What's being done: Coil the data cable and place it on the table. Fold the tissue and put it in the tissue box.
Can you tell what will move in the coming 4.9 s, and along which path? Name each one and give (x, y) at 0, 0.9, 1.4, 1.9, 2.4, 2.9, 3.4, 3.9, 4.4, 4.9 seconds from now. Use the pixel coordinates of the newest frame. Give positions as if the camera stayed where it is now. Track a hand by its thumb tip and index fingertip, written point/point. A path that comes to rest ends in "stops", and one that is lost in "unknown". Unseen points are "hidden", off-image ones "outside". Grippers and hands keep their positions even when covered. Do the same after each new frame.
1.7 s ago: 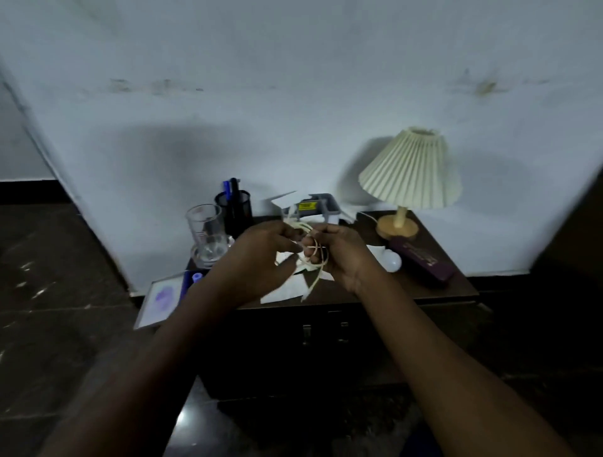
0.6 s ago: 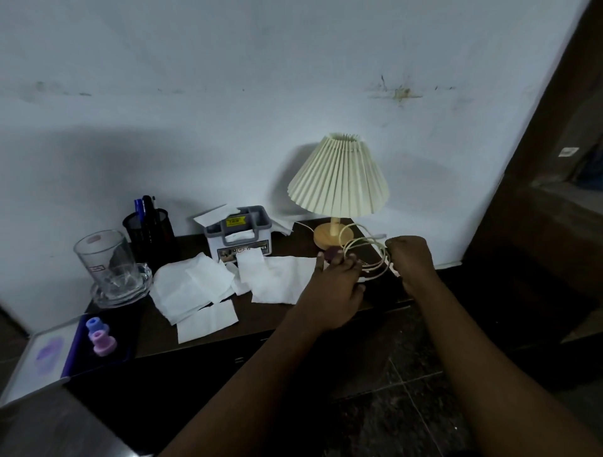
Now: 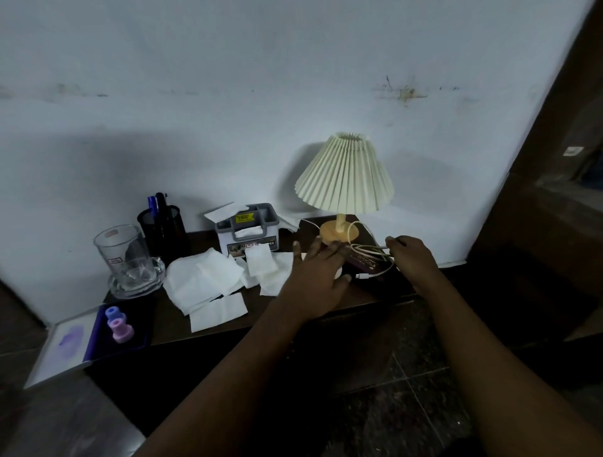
large white tissue stack: (278, 274) (271, 279) (268, 244) (244, 266) (218, 273) (95, 225) (82, 239) (140, 253) (177, 249) (178, 248)
large white tissue: (201, 279) (201, 279) (201, 279) (201, 279) (201, 279) (201, 279) (149, 274) (169, 224) hidden hidden
left hand: (348, 274)/(348, 245) (215, 275)/(222, 268) (234, 251)/(241, 251) (237, 259)/(237, 258) (215, 276)/(214, 266) (92, 243)/(92, 225) (87, 253)/(92, 239) (160, 253)/(163, 244) (178, 239)/(197, 233) (184, 236)/(190, 230)
right hand: (390, 237)/(387, 254) (279, 280)/(291, 274) (295, 233)/(288, 231) (273, 232)/(252, 248) (269, 253)/(263, 249) (225, 255)/(220, 256) (199, 262)/(206, 263) (238, 218)/(230, 203) (234, 228)/(234, 220) (230, 228)/(229, 222)

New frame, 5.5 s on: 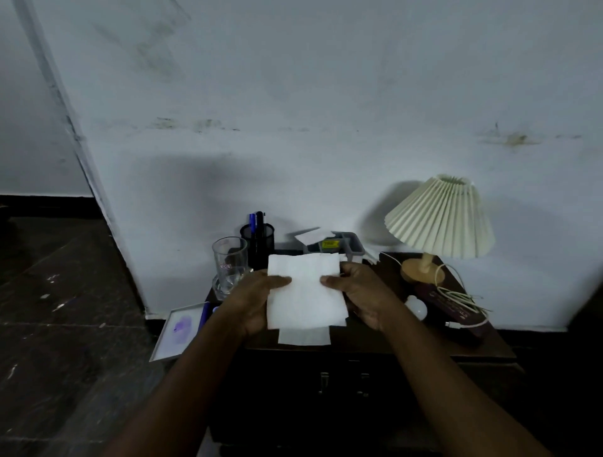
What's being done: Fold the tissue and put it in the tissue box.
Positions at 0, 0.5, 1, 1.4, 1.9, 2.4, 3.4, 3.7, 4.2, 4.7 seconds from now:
large white tissue stack: (305, 291) (286, 273) (300, 288) (323, 282) (325, 264) (332, 273) (344, 271) (348, 272) (352, 277) (348, 279)
large white tissue: (369, 256) (370, 252) (370, 246) (330, 257) hidden hidden hidden hidden hidden hidden
left hand: (292, 282)/(293, 276) (271, 272)/(267, 261) (286, 273)/(273, 259) (322, 270)/(327, 260) (321, 266)/(332, 260) (332, 263)/(340, 259) (325, 274)/(328, 267) (321, 266)/(328, 266) (336, 277)/(343, 270) (322, 260)/(338, 263)
right hand: (322, 279)/(319, 273) (356, 271)/(362, 263) (392, 247)/(385, 254) (364, 276)/(372, 303) (334, 287)/(346, 305) (351, 276)/(356, 267) (379, 258)/(374, 258) (392, 254)/(389, 261) (383, 259)/(380, 263) (383, 263)/(380, 263)

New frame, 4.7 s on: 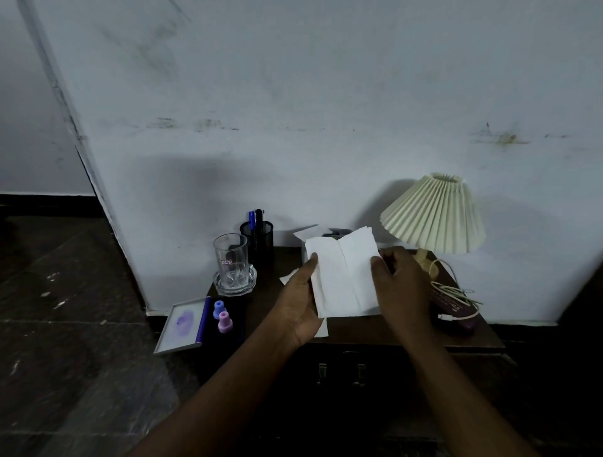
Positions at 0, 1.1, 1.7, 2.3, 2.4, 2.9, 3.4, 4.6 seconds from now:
large white tissue stack: (344, 273) (340, 274) (319, 259) (317, 269) (318, 269) (388, 234) (392, 244) (413, 242)
bunch of small white tissues: (347, 292) (347, 292) (347, 292) (347, 292) (347, 292) (347, 292) (312, 288) (292, 290)
left hand: (319, 255)/(335, 258) (323, 267)/(333, 264) (323, 276)/(328, 268) (316, 265)/(320, 263) (315, 263)/(319, 261) (307, 268)/(314, 261) (352, 310)/(343, 291) (311, 260)/(308, 241)
right hand: (377, 258)/(375, 258) (359, 257)/(354, 264) (330, 287)/(328, 270) (324, 283)/(329, 281) (325, 288)/(328, 286) (403, 254)/(411, 246) (407, 260)/(416, 252) (437, 253)/(441, 246)

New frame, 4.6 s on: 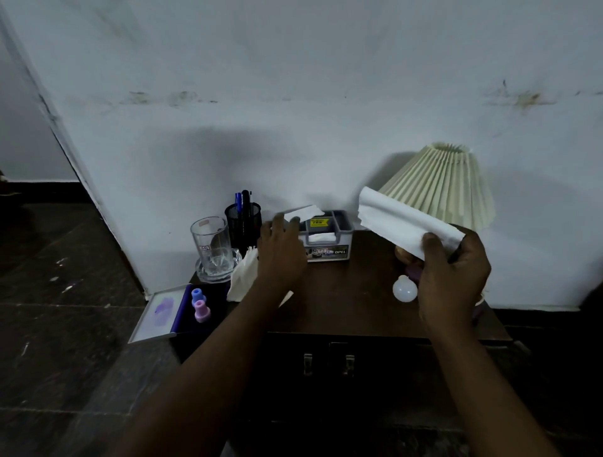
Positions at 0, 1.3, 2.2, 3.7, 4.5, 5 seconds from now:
large white tissue stack: (405, 223) (391, 234) (338, 240) (331, 212) (321, 217) (328, 221)
small white tissue: (303, 214) (320, 238) hidden hidden hidden hidden
left hand: (297, 245)/(296, 225) (302, 241)/(305, 221) (331, 242)/(330, 237) (320, 234)/(316, 222) (312, 243)/(311, 223) (312, 248)/(308, 237)
right hand: (432, 236)/(437, 228) (417, 235)/(422, 225) (355, 221)/(360, 211) (335, 215)/(338, 203) (334, 237)/(344, 236) (330, 248)/(333, 243)

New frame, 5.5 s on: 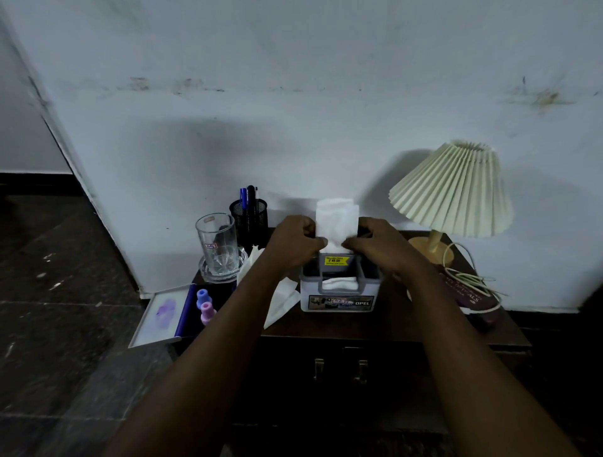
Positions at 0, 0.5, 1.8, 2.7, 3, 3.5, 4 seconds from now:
bunch of small white tissues: (280, 296) (280, 296) (280, 296) (280, 296) (280, 296) (258, 287) (235, 293)
left hand: (323, 241)/(318, 241) (328, 249)/(321, 228) (325, 245)/(323, 224) (320, 237)/(304, 225) (266, 222)/(265, 229) (280, 306)/(269, 301) (260, 288)/(262, 304)
right hand: (343, 243)/(345, 240) (347, 241)/(340, 230) (342, 245)/(341, 242) (344, 227)/(356, 247) (357, 206)/(360, 214) (326, 257)/(327, 260) (273, 281)/(258, 293)

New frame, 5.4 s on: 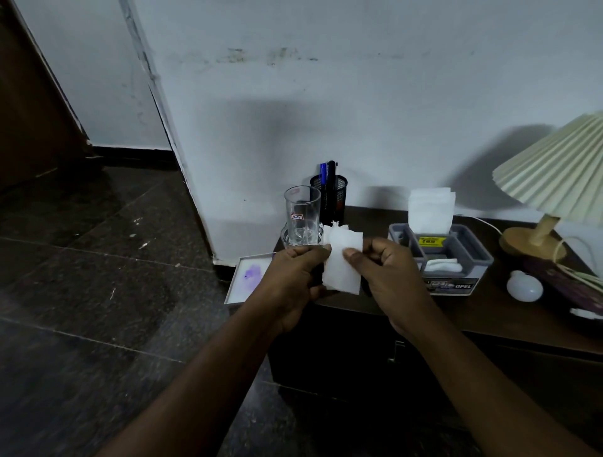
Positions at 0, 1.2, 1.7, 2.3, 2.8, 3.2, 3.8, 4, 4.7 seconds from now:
bunch of small white tissues: (342, 258) (296, 247) (339, 276) (339, 281) (274, 236) (284, 241) (312, 242) (317, 238) (289, 234)
left hand: (329, 248)/(339, 251) (290, 248)/(293, 250) (332, 266)/(335, 263) (336, 281)/(337, 276) (273, 236)/(276, 232) (282, 241)/(283, 239) (314, 251)/(315, 243) (315, 249)/(322, 243) (291, 242)/(291, 240)
right hand: (348, 248)/(343, 243) (368, 271)/(362, 270) (358, 259)/(351, 263) (362, 251)/(357, 252) (333, 281)/(332, 266) (369, 224)/(361, 226) (337, 273)/(324, 255) (334, 274)/(324, 254) (374, 253)/(361, 233)

